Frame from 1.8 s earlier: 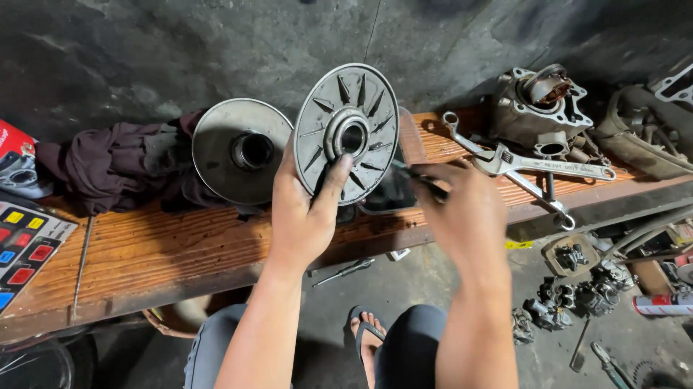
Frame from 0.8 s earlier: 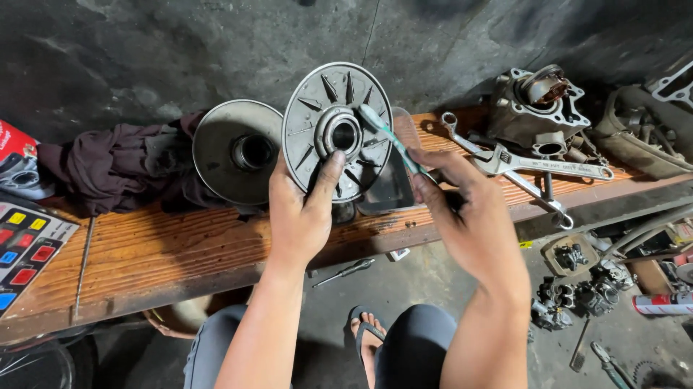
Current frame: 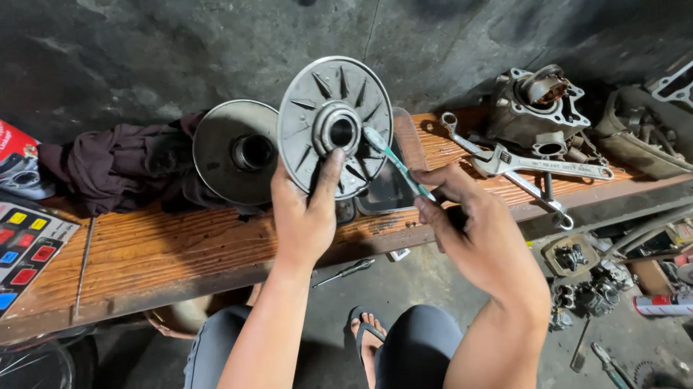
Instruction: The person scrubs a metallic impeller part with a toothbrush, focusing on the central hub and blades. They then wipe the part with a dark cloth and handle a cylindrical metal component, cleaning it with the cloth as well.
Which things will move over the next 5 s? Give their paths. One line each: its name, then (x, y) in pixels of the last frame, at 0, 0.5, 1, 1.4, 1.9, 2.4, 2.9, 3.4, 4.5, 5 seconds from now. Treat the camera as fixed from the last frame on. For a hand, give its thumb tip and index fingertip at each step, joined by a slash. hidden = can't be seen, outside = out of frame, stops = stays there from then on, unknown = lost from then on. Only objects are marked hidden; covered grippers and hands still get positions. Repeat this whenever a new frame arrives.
ribbed metal pulley disc with shaft: (336, 128) (338, 129) (353, 140) (357, 142) (362, 146) (361, 146) (359, 145) (355, 138) (342, 139) (345, 137)
green and white toothbrush: (404, 171) (413, 164) (402, 137) (406, 126) (398, 136) (367, 170) (410, 130) (428, 159) (421, 185) (450, 160)
left hand: (337, 152)/(324, 124) (340, 153)/(327, 124) (352, 162)/(348, 138) (358, 162)/(351, 148) (360, 165)/(357, 148) (358, 169)/(358, 155) (359, 163)/(356, 143) (356, 161)/(347, 136) (299, 158)/(327, 153) (315, 173)/(325, 154)
right hand: (420, 201)/(412, 189) (427, 191)/(421, 176) (413, 169)/(409, 147) (413, 162)/(415, 147) (405, 167)/(403, 152) (378, 197)/(372, 183) (416, 164)/(416, 148) (437, 177)/(435, 159) (424, 191)/(417, 183) (465, 179)/(460, 166)

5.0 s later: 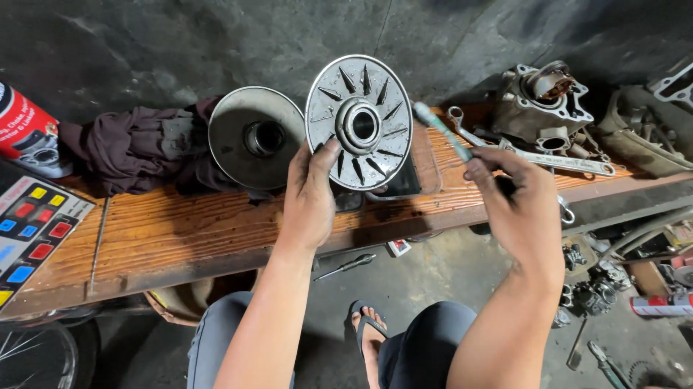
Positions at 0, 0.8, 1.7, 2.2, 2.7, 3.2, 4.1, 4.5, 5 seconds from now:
ribbed metal pulley disc with shaft: (358, 122) (371, 130) (358, 124) (365, 130) (352, 123) (353, 120) (345, 117) (364, 134) (376, 139)
green and white toothbrush: (459, 147) (414, 145) (429, 151) (409, 159) (430, 166) (418, 171) (437, 154) (432, 129) (402, 138)
left hand: (329, 156)/(338, 139) (332, 135)/(358, 139) (310, 156)/(330, 144) (322, 147)/(348, 150) (306, 148)/(320, 146) (327, 135)/(340, 110) (324, 135)/(335, 104) (332, 140)/(352, 131) (342, 141)/(370, 161)
right hand: (474, 166)/(468, 153) (425, 172)/(422, 157) (449, 177)/(444, 164) (421, 179)/(419, 168) (445, 188)/(444, 175) (431, 182)/(428, 177) (453, 167)/(442, 145) (443, 147)/(439, 120) (412, 155)/(404, 126)

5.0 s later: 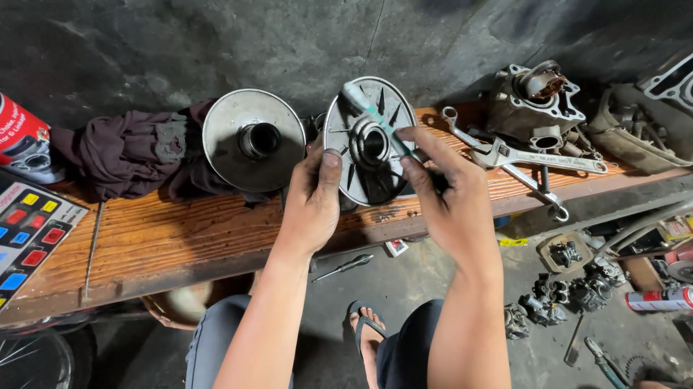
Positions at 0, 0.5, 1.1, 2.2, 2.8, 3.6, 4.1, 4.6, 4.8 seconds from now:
ribbed metal pulley disc with shaft: (369, 140) (378, 139) (349, 118) (360, 125) (350, 120) (348, 114) stops
green and white toothbrush: (395, 138) (401, 147) (419, 189) (438, 134) (439, 123) (425, 160) (439, 151) (444, 156) (444, 159)
left hand: (335, 142)/(364, 162) (325, 141)/(338, 127) (297, 134)/(315, 141) (320, 145)/(345, 137) (308, 152)/(321, 142) (312, 143)/(326, 126) (313, 129)/(330, 120) (310, 133)/(323, 122) (314, 130)/(326, 116)
right hand: (405, 156)/(398, 127) (416, 167)/(406, 140) (435, 197)/(422, 181) (447, 154)/(439, 129) (453, 142)/(449, 126) (434, 172)/(431, 158) (442, 160)/(439, 148) (449, 165)/(447, 153) (448, 166)/(446, 154)

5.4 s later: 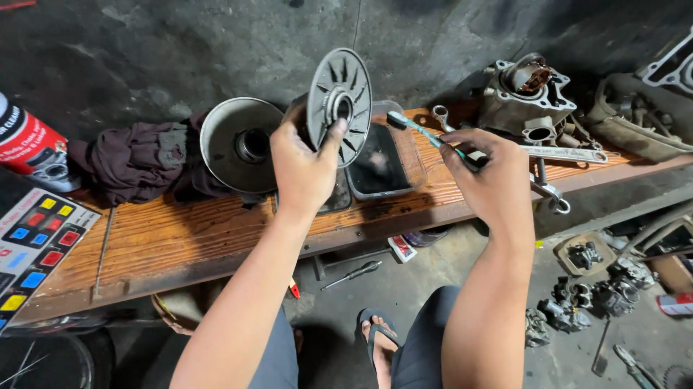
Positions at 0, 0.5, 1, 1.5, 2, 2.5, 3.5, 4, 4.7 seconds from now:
ribbed metal pulley disc with shaft: (338, 108) (364, 128) (360, 129) (353, 127) (370, 122) (331, 114) (305, 131) (328, 134) (327, 119)
green and white toothbrush: (435, 140) (416, 164) (408, 167) (410, 174) hidden hidden (385, 165) (422, 131) (428, 118)
left hand: (344, 123)/(331, 102) (363, 149)/(376, 137) (355, 146)/(376, 137) (352, 148)/(368, 144) (373, 212)/(368, 144) (345, 109)/(330, 90) (315, 130)/(298, 124) (328, 131)/(313, 130) (345, 133)/(334, 132)
right hand: (446, 149)/(441, 138) (413, 171)/(411, 160) (411, 166)/(414, 144) (420, 123)/(425, 107) (419, 127)/(419, 116) (380, 152)/(393, 132) (399, 178)/(398, 172) (430, 145)/(430, 132) (443, 136)/(439, 127)

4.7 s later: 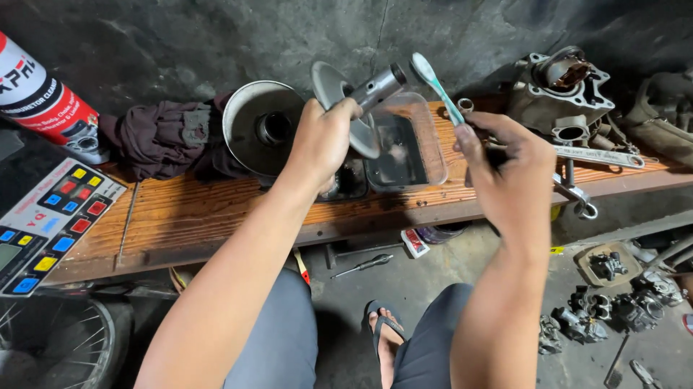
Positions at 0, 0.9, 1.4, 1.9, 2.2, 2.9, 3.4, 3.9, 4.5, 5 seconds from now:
ribbed metal pulley disc with shaft: (349, 107) (326, 96) (333, 96) (345, 104) (338, 104) (354, 109) (347, 103) (324, 110) (349, 123) (354, 124)
green and white toothbrush: (453, 110) (401, 157) (449, 128) (437, 115) (394, 153) (435, 136) (444, 143) (394, 152) (440, 115) (457, 111)
left hand: (366, 122)/(355, 121) (339, 115)/(338, 103) (349, 113)/(350, 101) (356, 128)/(331, 91) (350, 134)/(324, 89) (360, 138)/(345, 87) (349, 128)/(338, 79) (340, 123)/(328, 113) (346, 126)/(329, 125) (350, 123)/(333, 124)
right hand: (467, 129)/(463, 120) (405, 169)/(402, 160) (462, 151)/(450, 116) (438, 131)/(434, 104) (402, 173)/(405, 166) (438, 156)/(436, 126) (454, 164)/(442, 137) (397, 167)/(404, 164) (451, 125)/(440, 111) (466, 122)/(456, 105)

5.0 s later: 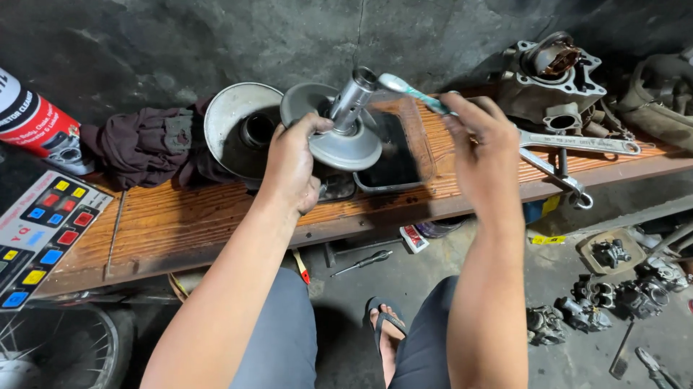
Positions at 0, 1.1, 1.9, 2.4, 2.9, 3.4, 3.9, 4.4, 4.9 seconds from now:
ribbed metal pulley disc with shaft: (335, 123) (321, 114) (313, 106) (314, 98) (318, 92) (318, 101) (314, 103) (312, 98) (308, 91)
green and white toothbrush: (436, 105) (398, 151) (415, 124) (454, 115) (434, 140) (433, 137) (431, 133) (411, 149) (454, 123)
left hand: (329, 123)/(315, 124) (323, 132)/(298, 116) (323, 112)/(302, 107) (318, 114)/(318, 118) (323, 118)/(322, 116) (321, 128)/(323, 128) (318, 128)/(312, 135) (322, 119)/(318, 118) (314, 112)/(316, 111)
right hand: (448, 116)/(436, 98) (413, 164)/(408, 157) (430, 136)/(422, 123) (466, 133)/(471, 120) (453, 145)/(442, 141) (434, 144)/(437, 129) (444, 140)/(442, 127) (420, 157)/(419, 153) (471, 133)/(469, 122)

